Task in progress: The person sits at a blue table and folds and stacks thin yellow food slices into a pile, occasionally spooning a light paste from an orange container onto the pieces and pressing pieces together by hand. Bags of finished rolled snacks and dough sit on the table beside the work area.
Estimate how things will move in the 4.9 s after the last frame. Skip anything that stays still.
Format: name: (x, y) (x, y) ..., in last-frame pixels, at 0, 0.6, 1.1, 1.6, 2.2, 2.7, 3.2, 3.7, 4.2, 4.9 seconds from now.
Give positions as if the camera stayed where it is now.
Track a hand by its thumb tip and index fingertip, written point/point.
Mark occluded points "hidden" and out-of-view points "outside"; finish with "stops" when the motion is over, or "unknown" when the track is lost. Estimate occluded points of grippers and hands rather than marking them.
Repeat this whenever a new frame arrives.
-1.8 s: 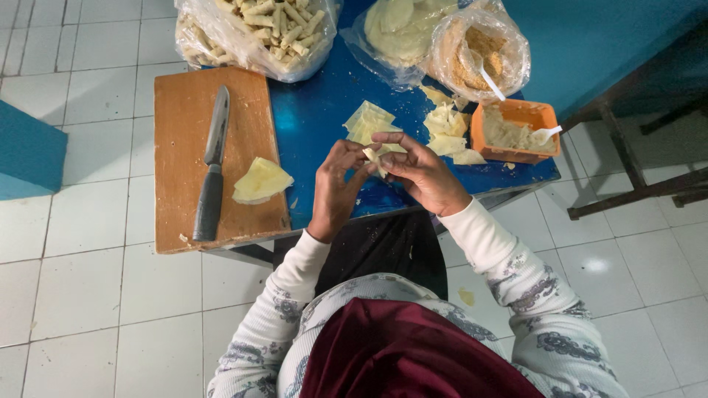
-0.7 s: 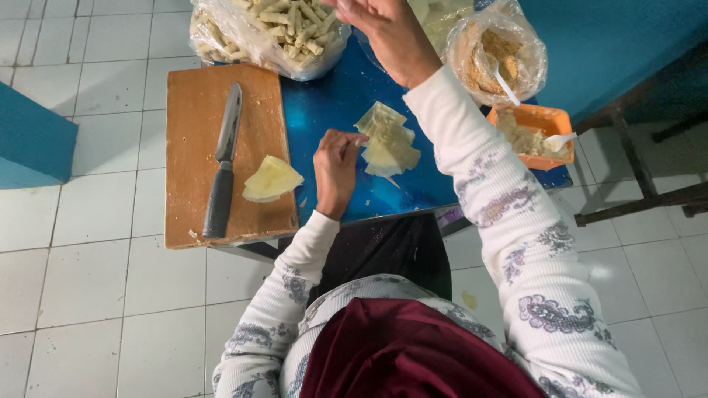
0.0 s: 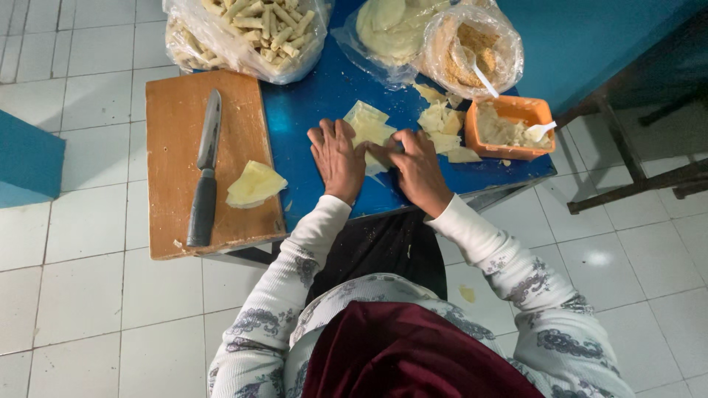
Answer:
white plastic spoon: (483, 78) (483, 78) (476, 71) (489, 74) (495, 69) (396, 155) (397, 152) (475, 77) (482, 80) (482, 80)
left hand: (365, 148)/(349, 133) (371, 183)/(366, 159) (364, 173)/(349, 161) (366, 170)/(357, 156) (359, 162)/(355, 155) (364, 168)/(351, 151) (362, 166)/(352, 151) (369, 163)/(358, 150) (374, 177)/(363, 153) (379, 179)/(368, 154)
right hand: (402, 162)/(370, 145) (407, 157)/(379, 152) (484, 84)/(493, 70) (508, 81)/(505, 82) (518, 78)/(513, 72) (419, 152)/(413, 149) (420, 148)/(412, 146) (507, 93)/(493, 90) (417, 142)/(409, 136) (401, 155)/(389, 145)

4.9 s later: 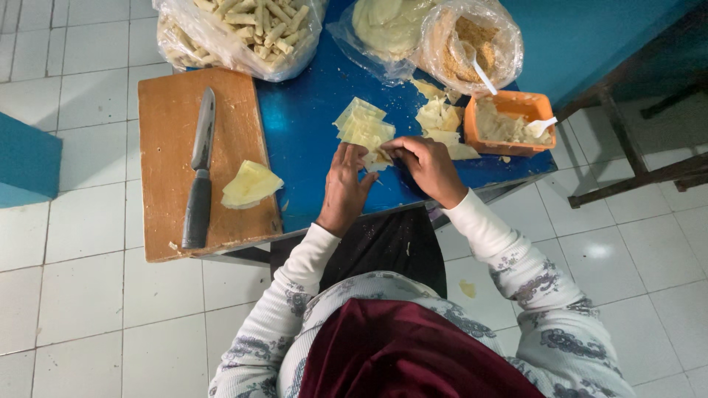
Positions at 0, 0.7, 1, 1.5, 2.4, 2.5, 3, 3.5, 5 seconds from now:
thin yellow pastry wrapper: (377, 157) (374, 150) (372, 150) (372, 148) (369, 148) (368, 149) (367, 143) (372, 119) (384, 127)
left hand: (377, 176)/(366, 151) (369, 162)/(368, 154) (364, 150)/(363, 147) (366, 156)/(365, 152) (363, 149)/(362, 144) (366, 152)/(363, 147) (356, 154)/(356, 143) (370, 175)/(364, 154) (368, 168)/(363, 149)
right hand: (399, 151)/(387, 142) (383, 145)/(386, 142) (381, 149)/(377, 142) (381, 156)/(377, 146) (374, 151)/(375, 144) (377, 150)/(376, 143) (384, 151)/(373, 138) (385, 131)/(356, 115) (391, 130)/(382, 122)

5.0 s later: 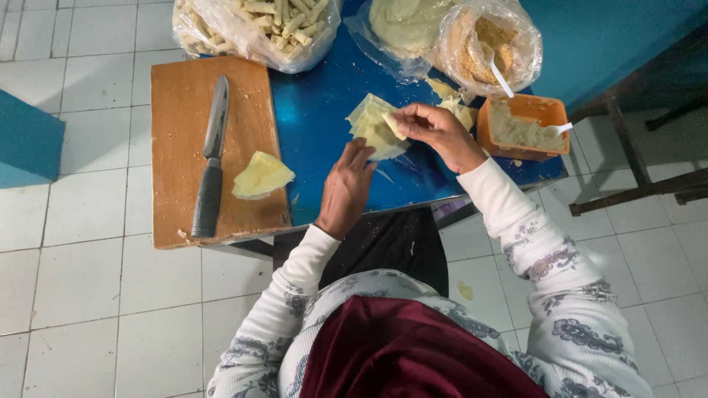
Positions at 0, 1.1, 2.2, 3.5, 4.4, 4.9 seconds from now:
thin yellow pastry wrapper: (394, 125) (388, 172) (378, 170) (392, 194) (374, 182) (373, 185)
left hand: (376, 165)/(372, 146) (383, 174)/(386, 166) (373, 172)/(375, 169) (387, 198)/(389, 188) (370, 186)/(369, 178) (368, 190)/(368, 179)
right hand: (401, 128)/(392, 120) (431, 168)/(431, 152) (502, 156)/(514, 146) (404, 202)/(412, 187) (387, 188)/(382, 164) (382, 194)/(385, 174)

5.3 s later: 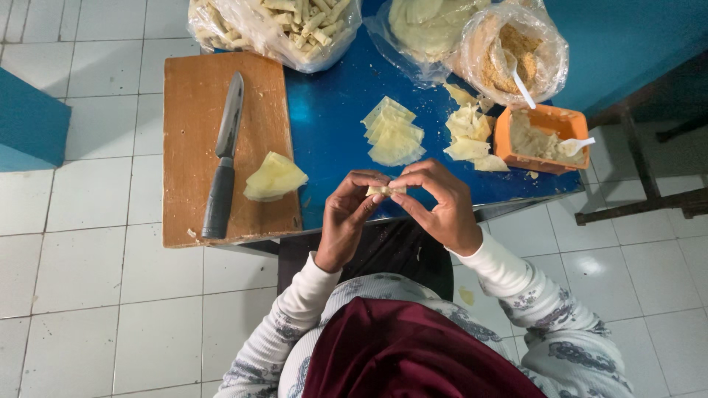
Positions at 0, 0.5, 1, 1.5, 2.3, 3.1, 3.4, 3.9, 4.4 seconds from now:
white plastic spoon: (521, 86) (521, 86) (521, 86) (521, 86) (521, 86) (510, 81) (531, 66) (525, 79) (452, 104)
left hand: (381, 197)/(382, 186) (380, 195)/(380, 184) (378, 194)/(375, 184) (377, 194)/(379, 180) (358, 180)/(358, 174) (377, 158)/(362, 147) (371, 155)/(361, 143) (372, 153)/(367, 142) (378, 153)/(362, 135)
right hand: (393, 196)/(397, 183) (399, 194)/(398, 182) (407, 200)/(389, 185) (399, 196)/(401, 166) (403, 7)/outside (514, 93)/(518, 82) (547, 78)/(547, 75) (543, 82)/(540, 76) (481, 113)/(473, 106)

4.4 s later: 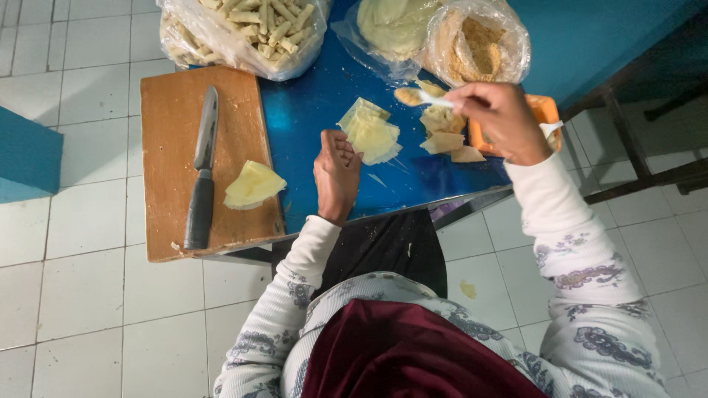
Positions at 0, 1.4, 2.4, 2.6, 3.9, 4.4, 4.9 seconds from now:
white plastic spoon: (428, 99) (481, 59) (482, 72) stops
left hand: (362, 154)/(345, 137) (373, 165)/(361, 136) (369, 164)/(361, 138) (369, 165)/(362, 138) (362, 142)/(363, 139) (367, 148)/(367, 144) (360, 143)/(360, 140)
right hand: (458, 107)/(450, 100) (486, 68)/(480, 60) (439, 130)/(426, 124) (401, 149)/(401, 142) (380, 139)/(377, 135) (376, 151)/(376, 141) (376, 149)/(376, 138)

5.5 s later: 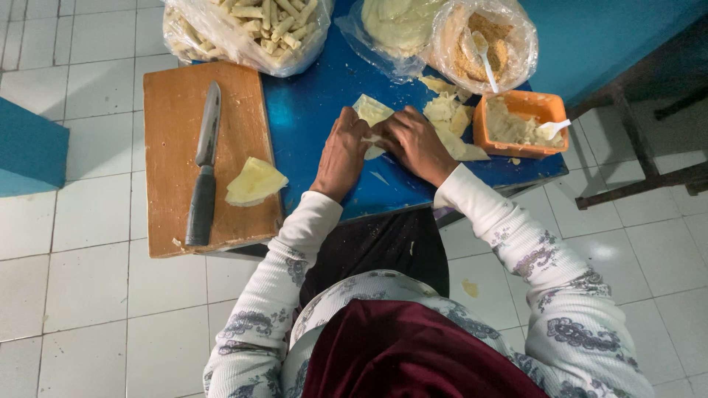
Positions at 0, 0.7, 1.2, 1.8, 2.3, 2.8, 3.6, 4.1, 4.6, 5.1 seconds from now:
thin yellow pastry wrapper: (373, 137) (378, 115) (373, 112) hidden hidden hidden hidden hidden hidden hidden
stack of yellow pastry wrappers: (373, 113) (373, 113) (373, 113) (373, 113) (373, 113) (385, 123) (364, 159) stops
white plastic spoon: (488, 69) (488, 69) (488, 69) (488, 69) (488, 69) (483, 61) (496, 63) (498, 71) (491, 85) (381, 167)
left hand: (369, 147)/(367, 134) (366, 167)/(367, 142) (372, 167)/(370, 144) (367, 156)/(356, 134) (350, 124)/(343, 120) (361, 126)/(360, 92) (341, 153)/(336, 153) (344, 178)/(327, 146) (342, 188)/(325, 156) (346, 189)/(327, 160)
right hand: (380, 139)/(378, 130) (386, 130)/(369, 110) (376, 121)/(365, 97) outside (508, 78)/(505, 78) (491, 76)/(496, 66) (512, 73)/(510, 67) (518, 83)/(516, 77) (512, 99)/(507, 93) (405, 170)/(400, 165)

